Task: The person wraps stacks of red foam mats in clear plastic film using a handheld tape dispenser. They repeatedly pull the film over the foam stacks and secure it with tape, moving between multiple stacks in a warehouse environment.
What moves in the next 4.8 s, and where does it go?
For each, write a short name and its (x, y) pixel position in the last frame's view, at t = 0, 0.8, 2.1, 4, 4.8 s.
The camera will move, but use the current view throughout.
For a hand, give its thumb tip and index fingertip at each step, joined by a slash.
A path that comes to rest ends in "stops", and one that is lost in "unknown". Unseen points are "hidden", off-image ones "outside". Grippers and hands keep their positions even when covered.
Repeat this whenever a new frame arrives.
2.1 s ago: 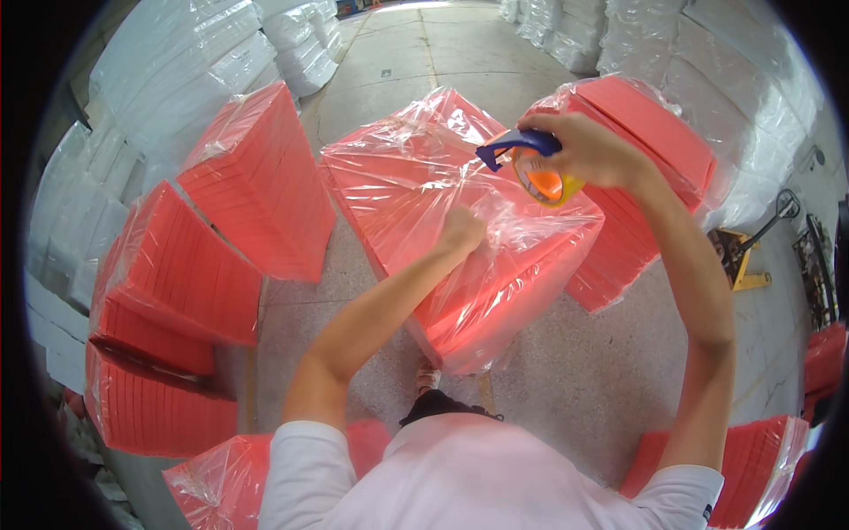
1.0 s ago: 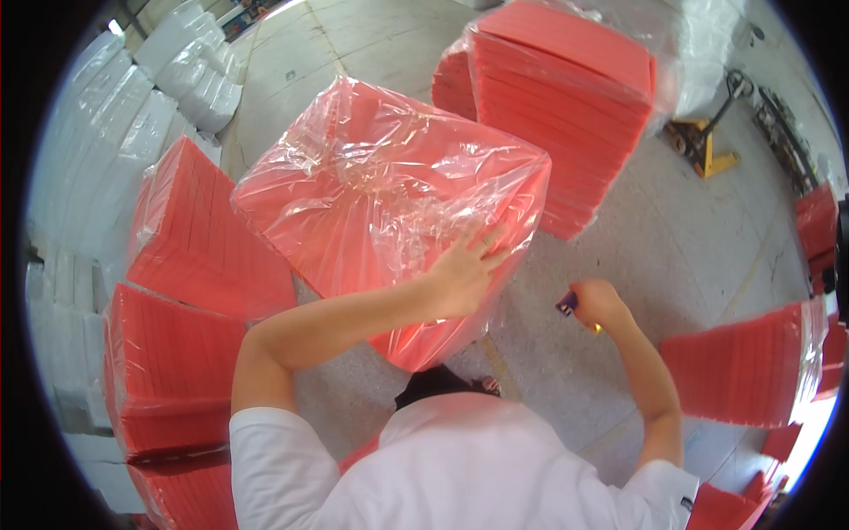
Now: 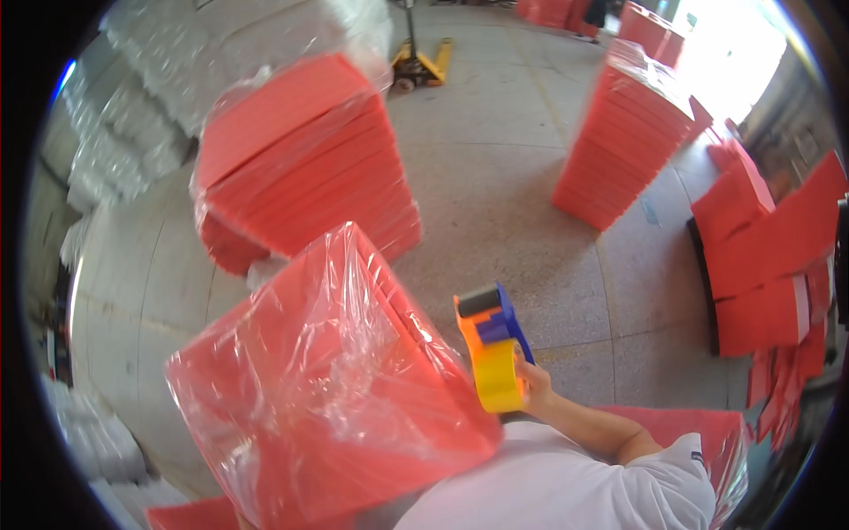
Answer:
blue and orange tape dispenser: (495, 348) (606, 171) (551, 296) (500, 350) (521, 203)
red foam stack in clear plastic: (332, 384) (463, 220) (502, 242) (502, 230) (516, 148)
left hand: (187, 396)/(169, 386) (501, 126)/(480, 101) (500, 153)/(495, 140) (479, 310)/(481, 309) (515, 145)/(521, 151)
right hand: (515, 359)/(483, 356) (603, 174)/(594, 171) (546, 298)/(546, 299) (496, 362)/(508, 343) (517, 212)/(533, 195)

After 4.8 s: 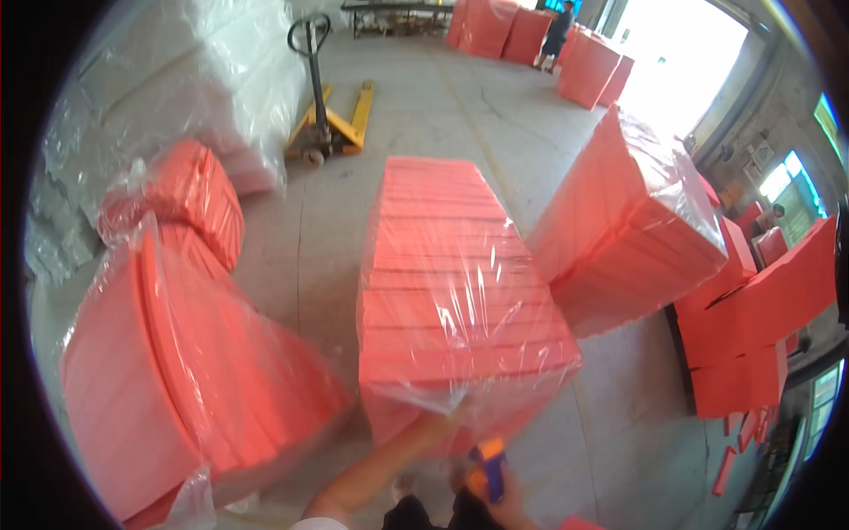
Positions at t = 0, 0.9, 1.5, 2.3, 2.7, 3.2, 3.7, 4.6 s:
blue and orange tape dispenser: (487, 470) (427, 62) (436, 37) (484, 253) (498, 190) (374, 212) (201, 215) (219, 138)
red foam stack in clear plastic: (458, 291) (437, 94) (426, 49) (392, 46) (404, 104) stops
red foam stack in clear plastic: (186, 378) (186, 378) (186, 378) (186, 378) (186, 378) (186, 378) (186, 378) (153, 410)
left hand: (472, 389)/(481, 384) (414, 209)/(413, 190) (434, 78)/(427, 81) (443, 75)/(444, 56) (454, 150)/(439, 135) (336, 459)/(330, 465) unknown
right hand: (483, 483)/(503, 457) (425, 71)/(435, 59) (432, 44)/(447, 32) (488, 253)/(488, 253) (506, 196)/(495, 203) (393, 215)/(370, 230) (222, 231)/(203, 237) (233, 143)/(241, 122)

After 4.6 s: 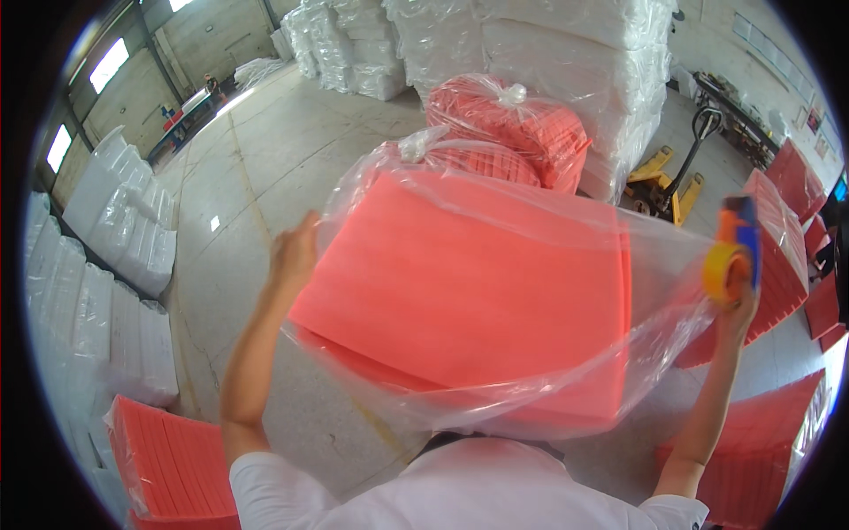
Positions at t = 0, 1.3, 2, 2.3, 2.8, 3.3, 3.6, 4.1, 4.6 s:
blue and orange tape dispenser: (734, 252) (755, 247) hidden hidden hidden hidden hidden hidden (749, 320)
red foam stack in clear plastic: (471, 298) (489, 306) (610, 420) (638, 428) (633, 417) (625, 416) (643, 423) (621, 419) (615, 413)
left hand: (307, 231)/(304, 228) (322, 192)/(321, 204) (439, 238)/(432, 240) (575, 286)/(586, 277) (644, 413)/(648, 413) (615, 477)/(638, 451) (610, 524)/(624, 515) (634, 410)/(635, 409) (657, 407)/(644, 403)
right hand: (747, 275)/(745, 257) (750, 263)/(738, 238) unknown

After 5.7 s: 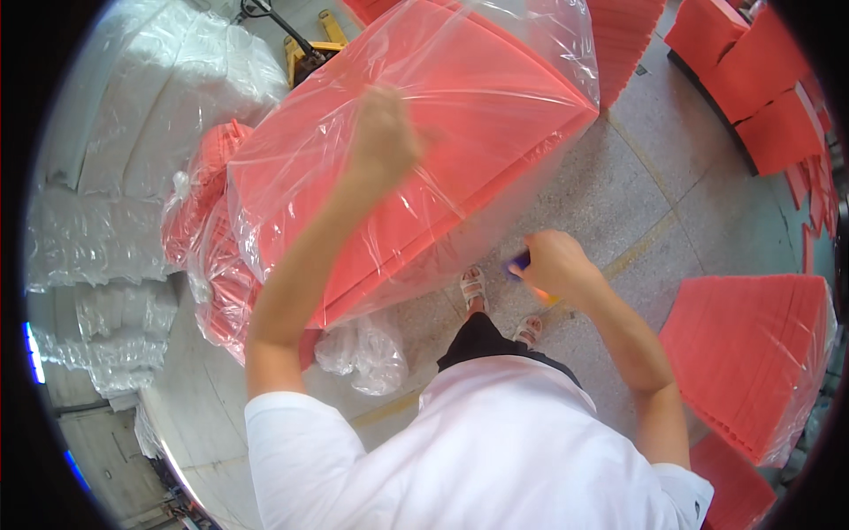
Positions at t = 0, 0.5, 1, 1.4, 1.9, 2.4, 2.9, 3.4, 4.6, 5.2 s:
blue and orange tape dispenser: (531, 276) (496, 131) (255, 160) (329, 57) (330, 33) (223, 238) outside outside (543, 26) (533, 55)
red foam stack in clear plastic: (405, 159) (369, 152) (393, 157) (346, 127) (378, 148) (369, 185) (389, 136) (427, 95) (424, 125) (431, 87)
left hand: (429, 125)/(398, 86) (263, 235)/(226, 234) (267, 256)/(279, 248) (206, 203)/(201, 197) (343, 158)/(309, 151) (370, 170)/(341, 159) (374, 173)/(341, 157) (581, 30)/outside (389, 104)/(352, 127) (521, 44)/(497, 35)
right hand: (517, 272)/(525, 246) (524, 143)/(495, 150) (266, 158)/(260, 171) (349, 37)/(338, 53) (331, 22)/(319, 9) (217, 263)/(212, 249) outside outside (556, 27)/(525, 19) (540, 54)/(525, 55)

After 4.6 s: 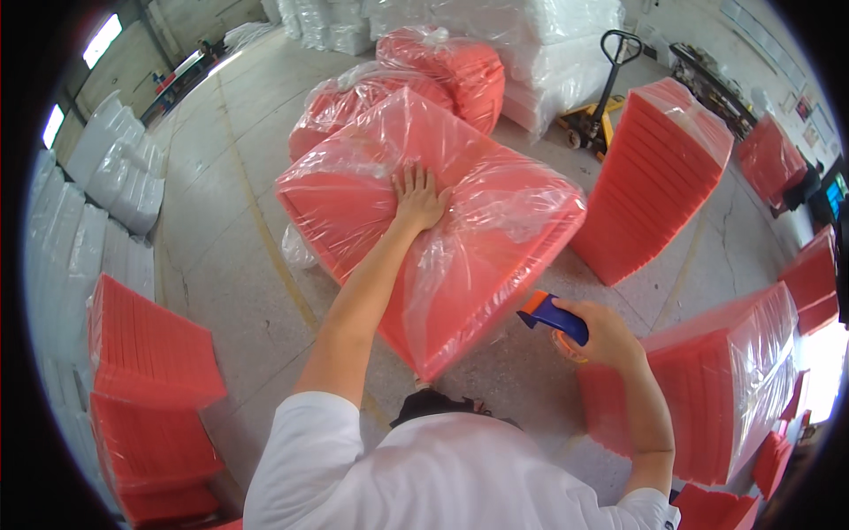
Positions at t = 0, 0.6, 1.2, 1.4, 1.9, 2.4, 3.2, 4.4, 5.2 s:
blue and orange tape dispenser: (554, 322) (573, 331) (586, 206) (559, 194) (321, 158) (573, 355) (612, 331) (546, 264) (574, 282)
red foam stack in clear plastic: (431, 225) (439, 217) (409, 217) (370, 220) (324, 300) (370, 336) (460, 293) (444, 276) (474, 311)
left hand: (449, 191)/(425, 167) (536, 303)/(547, 276) (416, 339)/(416, 335) (444, 323)/(447, 320) (331, 383)/(343, 379) (399, 357)/(389, 341) (492, 272)/(470, 258) (515, 273)/(523, 274) (495, 303)/(481, 303)
right hand: (559, 339)/(557, 300) (574, 338)/(573, 324) (583, 214)/(565, 200) (554, 194)/(532, 179) (328, 151)/(311, 150) (573, 363)/(560, 356) (617, 342)/(597, 345) (566, 260)/(541, 256) (582, 284)/(563, 279)

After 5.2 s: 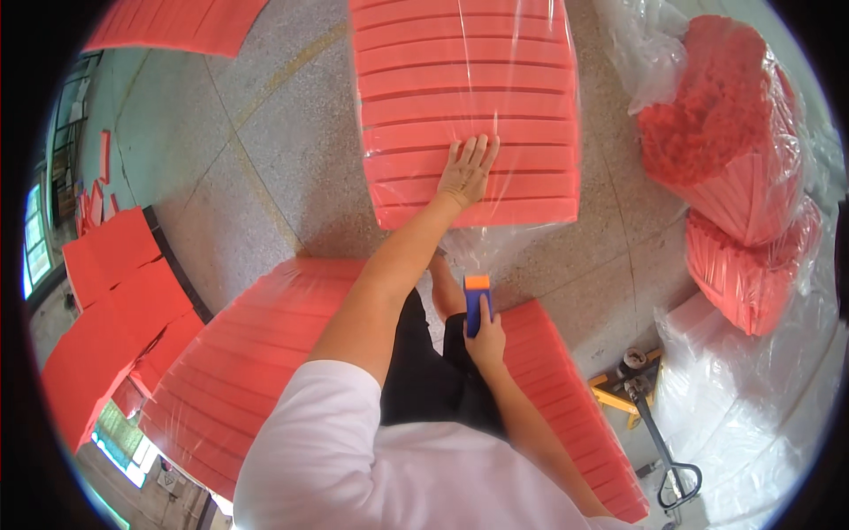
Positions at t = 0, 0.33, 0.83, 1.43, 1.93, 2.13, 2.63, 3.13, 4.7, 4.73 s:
blue and orange tape dispenser: (478, 305) (484, 314) (497, 317) hidden hidden hidden hidden hidden outside outside
red foam stack in clear plastic: (467, 113) (466, 80) (460, 28) outside hidden hidden hidden hidden hidden hidden
left hand: (485, 166)/(489, 143) (468, 276)/(456, 278) (502, 232)/(509, 229) unknown
right hand: (470, 316)/(488, 289) (477, 332)/(493, 305) (491, 336)/(511, 308) unknown

